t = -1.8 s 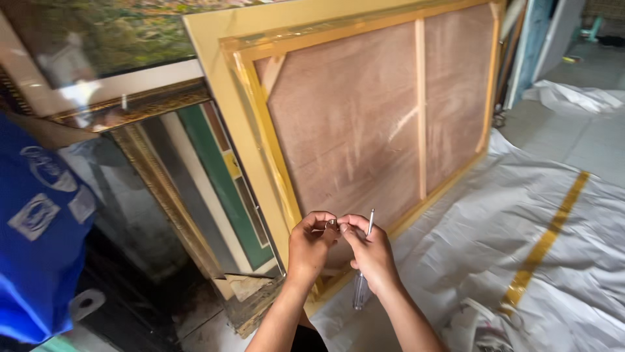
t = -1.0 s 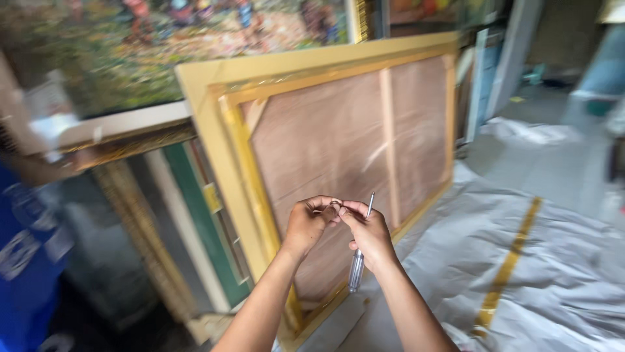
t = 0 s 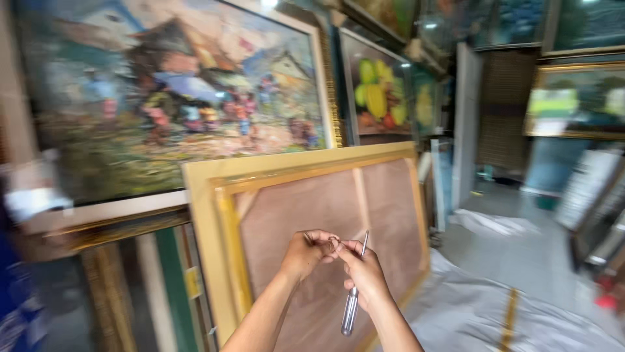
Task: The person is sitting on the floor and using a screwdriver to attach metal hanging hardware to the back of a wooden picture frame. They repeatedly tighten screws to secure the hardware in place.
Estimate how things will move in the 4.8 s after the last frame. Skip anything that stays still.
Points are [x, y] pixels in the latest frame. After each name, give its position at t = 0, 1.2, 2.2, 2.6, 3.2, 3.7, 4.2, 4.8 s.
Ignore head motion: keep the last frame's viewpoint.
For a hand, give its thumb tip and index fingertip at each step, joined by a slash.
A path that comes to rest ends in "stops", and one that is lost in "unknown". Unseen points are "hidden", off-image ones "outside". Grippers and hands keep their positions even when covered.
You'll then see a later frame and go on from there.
screwdriver with red collar and clear handle: [353, 293] outside [247, 304] [247, 305] [249, 295] [246, 291] stops
metal D-ring hanger: [334, 243] [213, 284] [223, 277] stops
left hand: [338, 245]/[339, 241] [213, 289]/[211, 282] [221, 280]/[221, 275] [222, 279]/[223, 274] [226, 278]/[224, 273] [222, 278]/[222, 274] [224, 294]/[216, 276] [226, 290]/[217, 275]
right hand: [336, 244]/[335, 246] [278, 341]/[270, 346] [251, 317]/[250, 298] [251, 318]/[249, 300] [257, 309]/[255, 291] [257, 305]/[251, 288] [257, 304]/[247, 286] [258, 284]/[255, 294]

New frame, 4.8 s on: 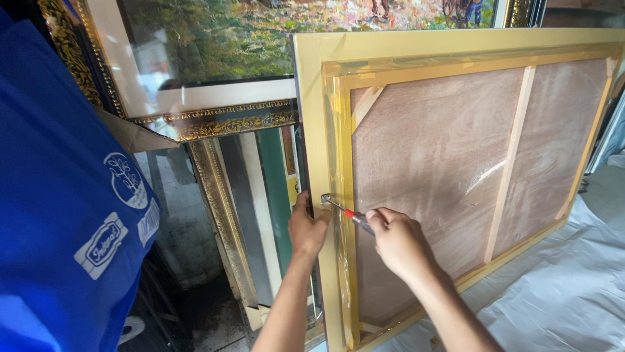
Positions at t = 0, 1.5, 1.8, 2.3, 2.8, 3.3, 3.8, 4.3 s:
left hand: [327, 211]/[315, 191] [319, 190]/[314, 208] [319, 192]/[318, 200] [320, 189]/[317, 201] [322, 189]/[317, 195] stops
right hand: [372, 217]/[364, 225] [367, 240]/[354, 222] [362, 208]/[368, 206] [364, 220]/[362, 216] [365, 231]/[352, 219] [373, 232]/[355, 220] [387, 229]/[365, 217] [384, 229]/[369, 207]

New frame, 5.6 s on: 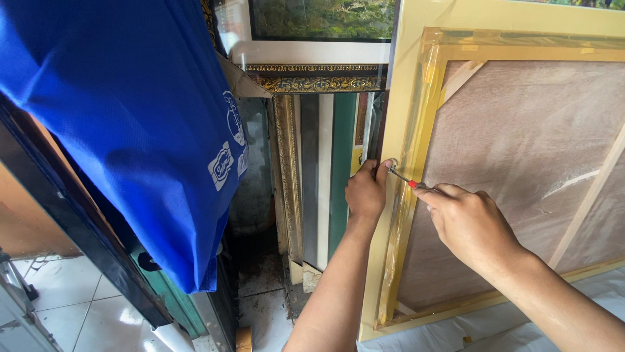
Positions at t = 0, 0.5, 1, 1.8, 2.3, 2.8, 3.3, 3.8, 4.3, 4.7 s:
screwdriver with red collar and clear handle: [414, 185] [416, 186] [420, 188] [422, 185] [420, 186] [419, 189] [428, 184] [436, 186] [430, 186] [425, 186]
right hand: [437, 208]/[415, 190] [433, 209]/[417, 196] [438, 210]/[425, 201] [437, 193]/[429, 184] [435, 202]/[421, 188] [431, 208]/[416, 199] [457, 201]/[432, 185] [451, 207]/[443, 172] [434, 210]/[458, 170] [438, 187]/[430, 185]

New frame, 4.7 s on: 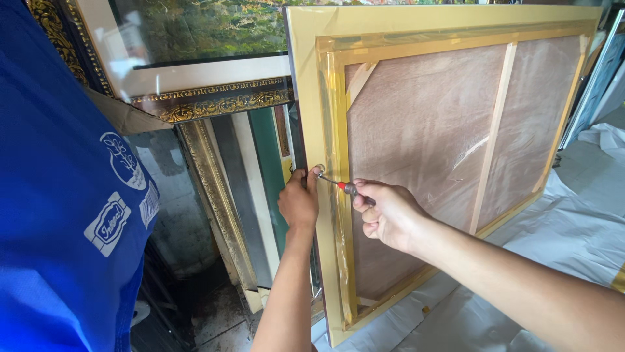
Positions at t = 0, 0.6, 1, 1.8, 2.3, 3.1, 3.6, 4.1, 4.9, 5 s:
screwdriver with red collar and clear handle: [348, 188] [353, 184] [344, 191] [352, 182] [351, 183] [353, 196] [465, 333] outside [458, 311] [463, 274]
left hand: [318, 168]/[310, 176] [318, 167]/[310, 177] [318, 168]/[310, 178] [318, 166]/[310, 175] [317, 168]/[311, 177] [317, 175]/[312, 178] outside outside [433, 297]/[424, 299] [430, 255]/[425, 261]
right hand: [358, 187]/[352, 185] [361, 180]/[371, 177] [357, 204]/[341, 189] [363, 170]/[362, 182] [359, 183]/[361, 176] [370, 193]/[366, 204] [442, 320]/[440, 328] outside [438, 304]/[436, 304] [441, 266]/[442, 260]

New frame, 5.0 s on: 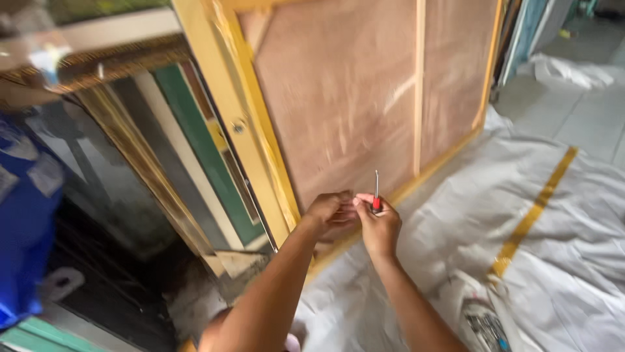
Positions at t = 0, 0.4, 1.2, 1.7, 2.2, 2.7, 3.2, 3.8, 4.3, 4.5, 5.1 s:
screwdriver with red collar and clear handle: [377, 202] [278, 141] [260, 152] [266, 155] [256, 152] [246, 145] [245, 142] [248, 131] [239, 139] [241, 131] [247, 129]
left hand: [352, 192]/[352, 200] [259, 134]/[269, 138] [237, 126]/[238, 123] [236, 126]/[238, 124] [234, 130]/[241, 132] [237, 133]/[239, 131] [235, 139]/[241, 140] [241, 139]/[228, 129] [239, 134]/[230, 138] stops
right hand: [358, 199]/[360, 194] [263, 147]/[267, 139] [273, 169]/[267, 149] [277, 168]/[274, 150] [278, 175]/[263, 153] [273, 166]/[250, 146] [266, 161]/[245, 146] [260, 123]/[269, 126] [249, 147]/[245, 139] [244, 127]/[264, 118] [247, 139]/[270, 103]

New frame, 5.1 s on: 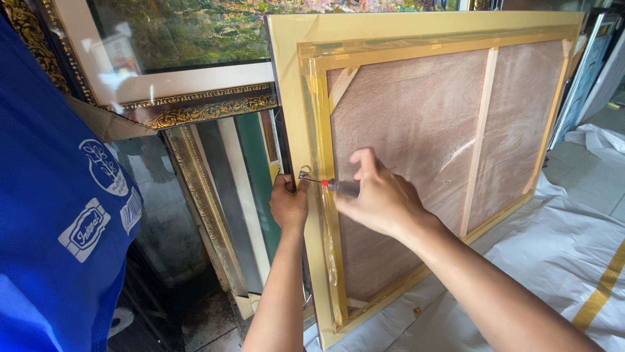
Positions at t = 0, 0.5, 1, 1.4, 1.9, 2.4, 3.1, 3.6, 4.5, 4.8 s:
right hand: [334, 196]/[356, 161] [340, 207]/[350, 163] [355, 212]/[352, 167] [347, 170]/[351, 166] [352, 177]/[353, 175] [348, 182]/[343, 188] [351, 197]/[332, 188] [348, 190]/[329, 185] [332, 188]/[335, 173] [344, 196]/[324, 189]

